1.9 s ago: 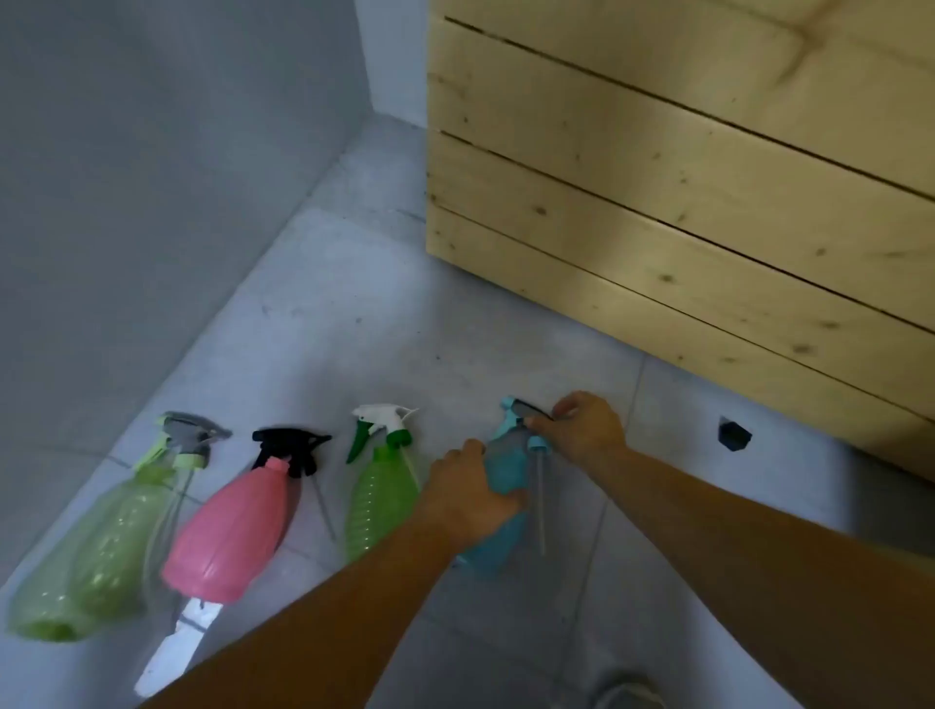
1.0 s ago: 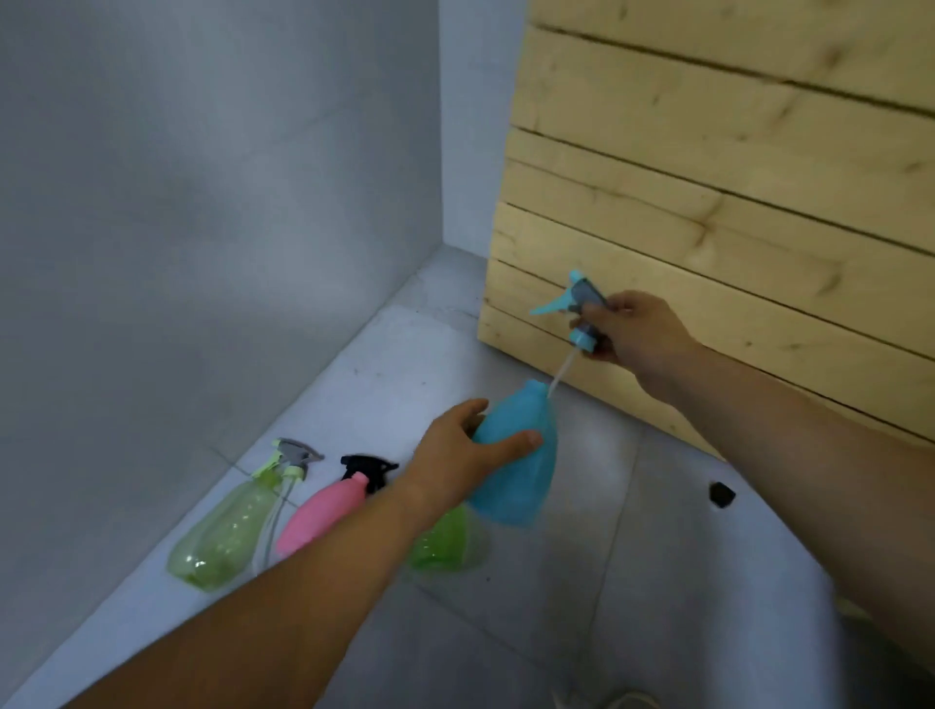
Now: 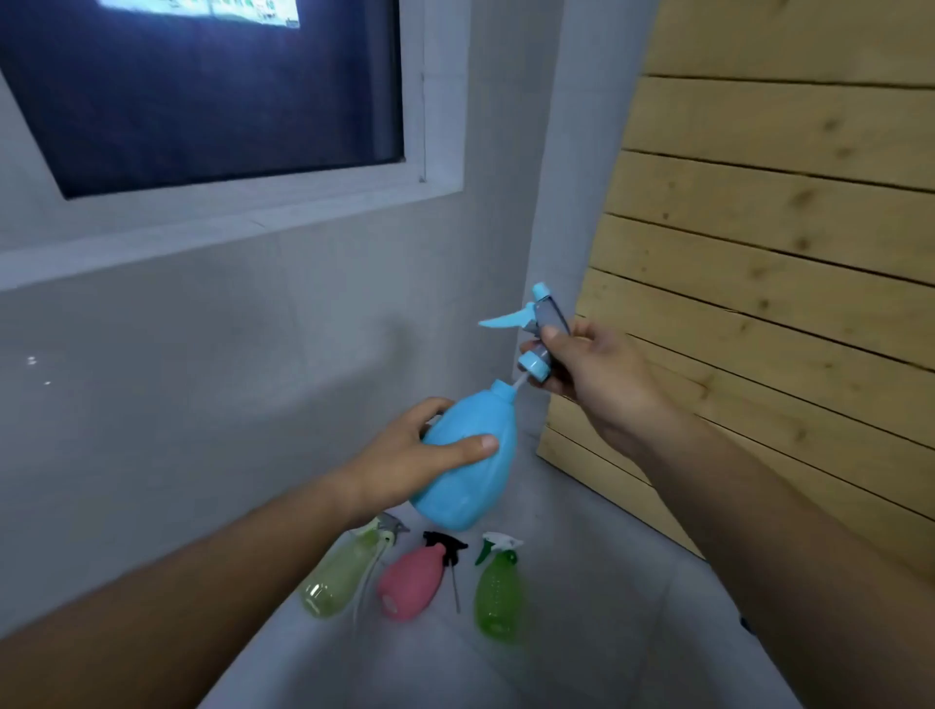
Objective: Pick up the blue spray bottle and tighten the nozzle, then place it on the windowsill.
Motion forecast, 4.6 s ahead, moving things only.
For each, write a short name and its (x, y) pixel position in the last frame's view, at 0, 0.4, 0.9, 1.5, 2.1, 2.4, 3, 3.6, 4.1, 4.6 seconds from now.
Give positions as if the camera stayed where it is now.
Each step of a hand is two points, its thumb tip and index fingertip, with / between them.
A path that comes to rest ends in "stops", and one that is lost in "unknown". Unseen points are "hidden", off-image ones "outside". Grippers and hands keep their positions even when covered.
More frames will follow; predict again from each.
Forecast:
blue spray bottle body: (469, 459) (462, 463) (466, 472) (488, 439) (478, 460) (475, 466) (486, 457) (464, 419) (406, 235) (352, 136)
blue and grey spray nozzle: (541, 322) (515, 342) (520, 343) (531, 332) (507, 334) (501, 334) (509, 327) (479, 292) (395, 112) (325, 37)
left hand: (493, 440)/(480, 418) (486, 428)/(486, 421) (483, 424)/(495, 434) (506, 425)/(490, 403) (494, 429)/(496, 429) (491, 427)/(507, 438) (497, 412)/(512, 412) (478, 385)/(474, 373) (398, 236)/(395, 222) (345, 137)/(341, 132)
right hand: (547, 328)/(541, 338) (511, 395)/(503, 358) (514, 400)/(499, 363) (526, 362)/(517, 357) (514, 376)/(505, 363) (509, 371)/(496, 358) (514, 368)/(506, 352) (507, 348)/(501, 337) (421, 252)/(427, 213) (370, 147)/(379, 129)

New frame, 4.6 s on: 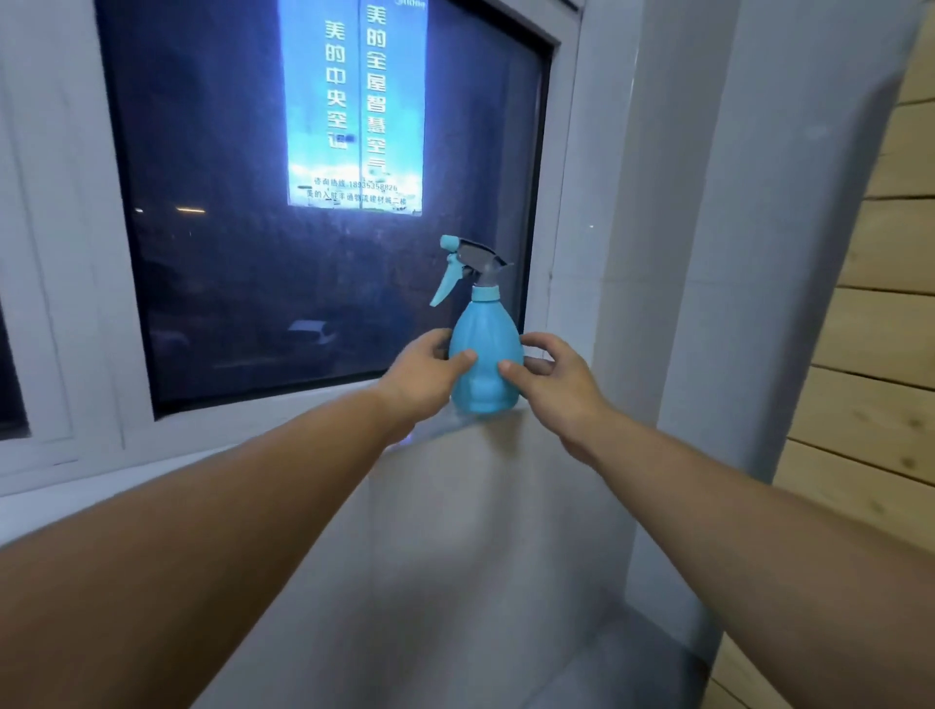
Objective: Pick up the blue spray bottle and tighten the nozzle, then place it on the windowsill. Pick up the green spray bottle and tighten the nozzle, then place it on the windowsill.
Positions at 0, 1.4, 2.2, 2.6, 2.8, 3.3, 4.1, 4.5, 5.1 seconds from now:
blue spray bottle body: (485, 358) (476, 376) stops
blue and grey spray nozzle: (475, 262) (465, 279) stops
left hand: (473, 352)/(467, 341) (574, 587)/(570, 590) outside outside outside outside outside outside outside
right hand: (502, 365)/(513, 343) (635, 636)/(639, 627) outside outside outside outside outside outside outside

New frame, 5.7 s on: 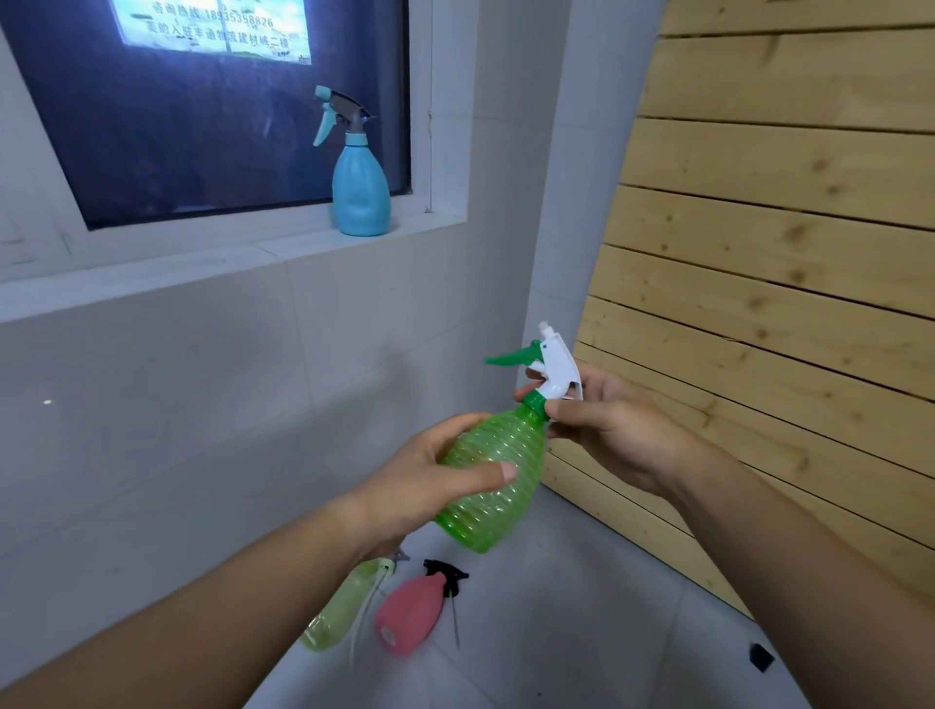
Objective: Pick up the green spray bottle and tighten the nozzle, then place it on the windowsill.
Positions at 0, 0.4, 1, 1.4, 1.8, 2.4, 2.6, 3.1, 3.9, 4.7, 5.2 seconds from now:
green ribbed spray bottle body: (494, 477) (492, 490) (497, 488) (503, 474) (496, 476) (497, 465) (484, 454) (373, 258) (287, 201) stops
white and green spray nozzle: (554, 363) (558, 370) (562, 363) (566, 354) (547, 359) (544, 350) (534, 343) (355, 137) (261, 107) stops
left hand: (517, 473)/(517, 428) (507, 473)/(524, 441) (501, 462)/(533, 454) (528, 468)/(529, 421) (517, 467)/(518, 425) (517, 473)/(509, 431) (515, 456)/(493, 411) (365, 251)/(356, 222) (281, 203)/(266, 189) (306, 201)/(280, 193) (421, 440)/(407, 438)
right hand: (547, 409)/(526, 379) (551, 414)/(526, 389) (557, 424)/(534, 392) (539, 384)/(530, 379) (532, 405)/(525, 377) (535, 386)/(518, 377) (529, 377)/(506, 377) (390, 273)/(393, 257) (304, 207)/(297, 187) (341, 229)/(349, 215) (470, 441)/(476, 439)

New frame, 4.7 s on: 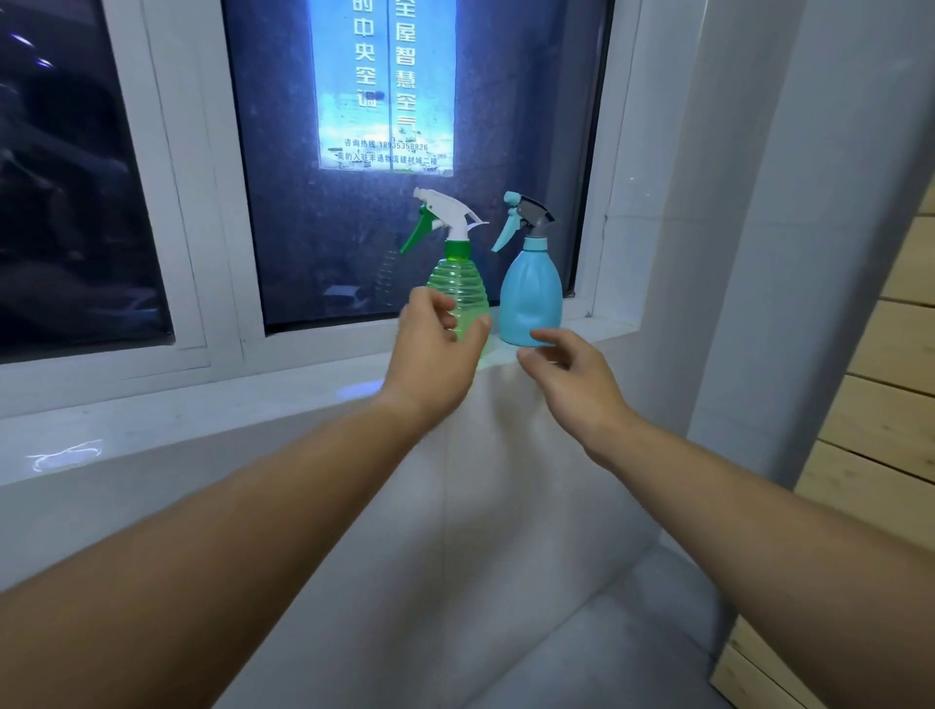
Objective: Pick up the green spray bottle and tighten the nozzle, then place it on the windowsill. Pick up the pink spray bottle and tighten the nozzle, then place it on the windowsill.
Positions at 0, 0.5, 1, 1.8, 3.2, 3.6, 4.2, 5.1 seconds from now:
black spray nozzle: outside outside outside outside (702, 609) (773, 586) (882, 667) (862, 611)
left hand: (488, 315)/(458, 305) (585, 636)/(559, 619) outside outside outside/(629, 689) outside/(696, 660) outside outside/(750, 704)
right hand: (522, 348)/(527, 330) (658, 652)/(660, 645) outside outside (708, 623)/(696, 630) (763, 641)/(748, 601) outside/(803, 658) (841, 668)/(819, 653)

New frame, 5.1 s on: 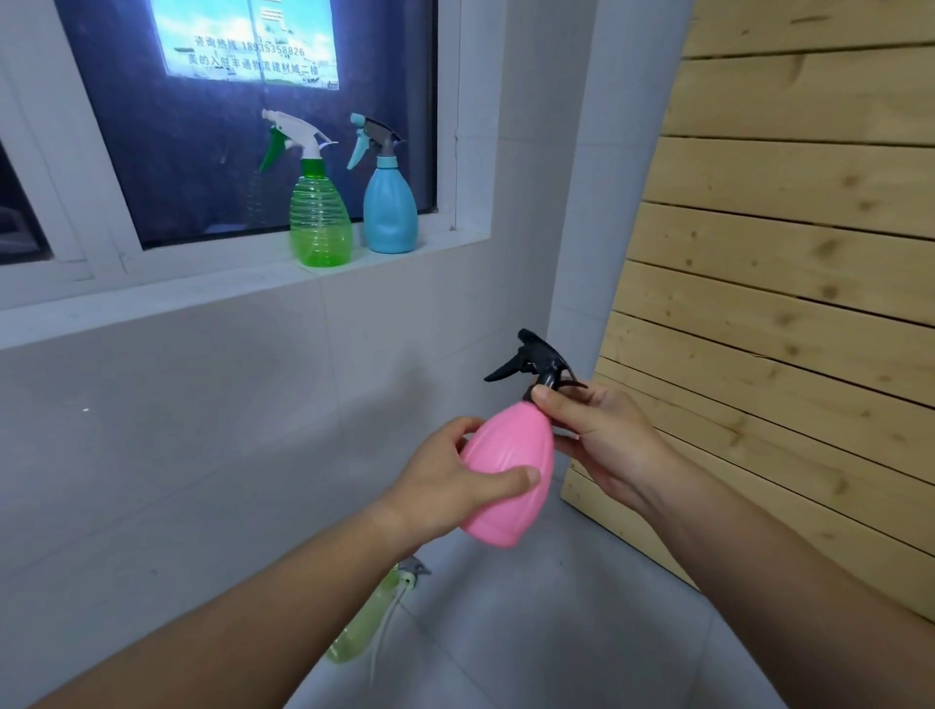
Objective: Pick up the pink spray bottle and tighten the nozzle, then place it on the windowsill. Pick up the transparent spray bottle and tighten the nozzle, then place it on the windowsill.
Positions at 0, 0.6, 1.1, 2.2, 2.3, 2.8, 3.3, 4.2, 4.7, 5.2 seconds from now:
pink spray bottle body: (508, 472) (497, 472) (487, 487) (480, 442) (468, 412) (309, 278) (228, 240) (214, 236) stops
black spray nozzle: (539, 361) (532, 367) (522, 368) (483, 323) (453, 294) (263, 141) (158, 122) stops
left hand: (533, 474)/(502, 432) (533, 481)/(492, 430) (500, 450)/(509, 459) (494, 406)/(475, 399) (453, 380)/(455, 380) (275, 257)/(270, 232) (193, 229)/(180, 208) (258, 299)/(248, 309) (368, 533)/(359, 533) (382, 602)/(360, 581)
right hand: (532, 393)/(528, 392) (522, 402)/(515, 402) (518, 403)/(510, 406) (523, 380)/(506, 385) (494, 395)/(485, 373) (295, 264)/(313, 231) (215, 225)/(217, 191) (336, 318)/(339, 311) (432, 517)/(434, 521) (409, 564)/(424, 565)

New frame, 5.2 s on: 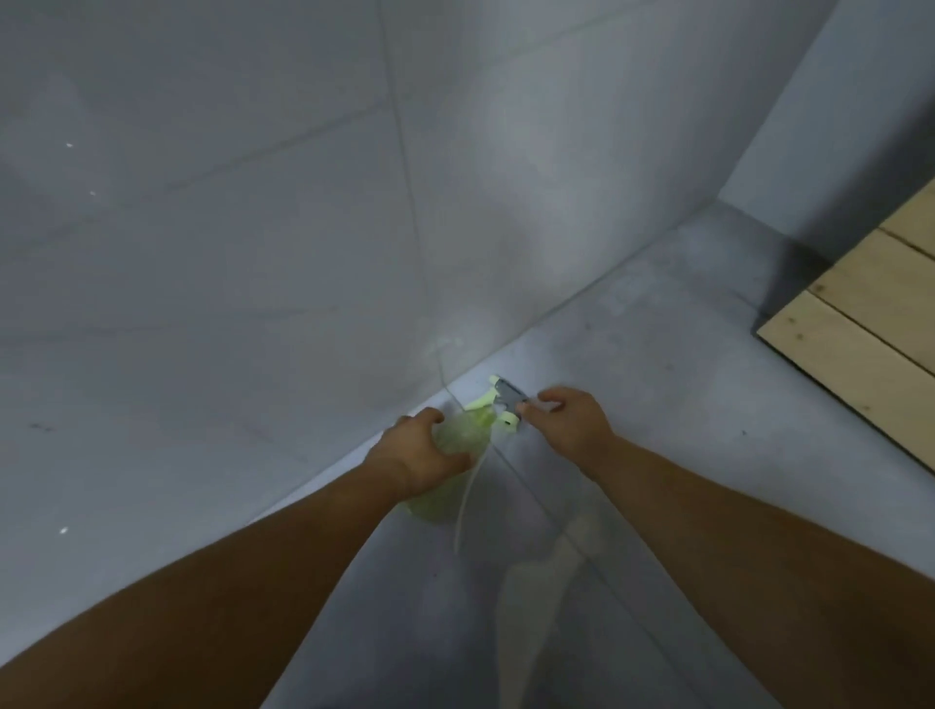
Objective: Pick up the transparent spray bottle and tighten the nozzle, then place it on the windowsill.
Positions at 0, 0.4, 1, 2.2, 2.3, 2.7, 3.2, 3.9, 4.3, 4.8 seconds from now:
transparent yellowish spray bottle body: (451, 460) (455, 453) (514, 442) hidden hidden hidden hidden hidden hidden hidden
pale green and grey spray nozzle: (507, 398) (504, 394) (604, 342) hidden hidden hidden hidden hidden hidden hidden
left hand: (475, 458)/(442, 415) (471, 459)/(442, 421) (530, 451)/(509, 401) unknown
right hand: (516, 408)/(535, 406) (498, 404)/(519, 418) (604, 364)/(603, 358) unknown

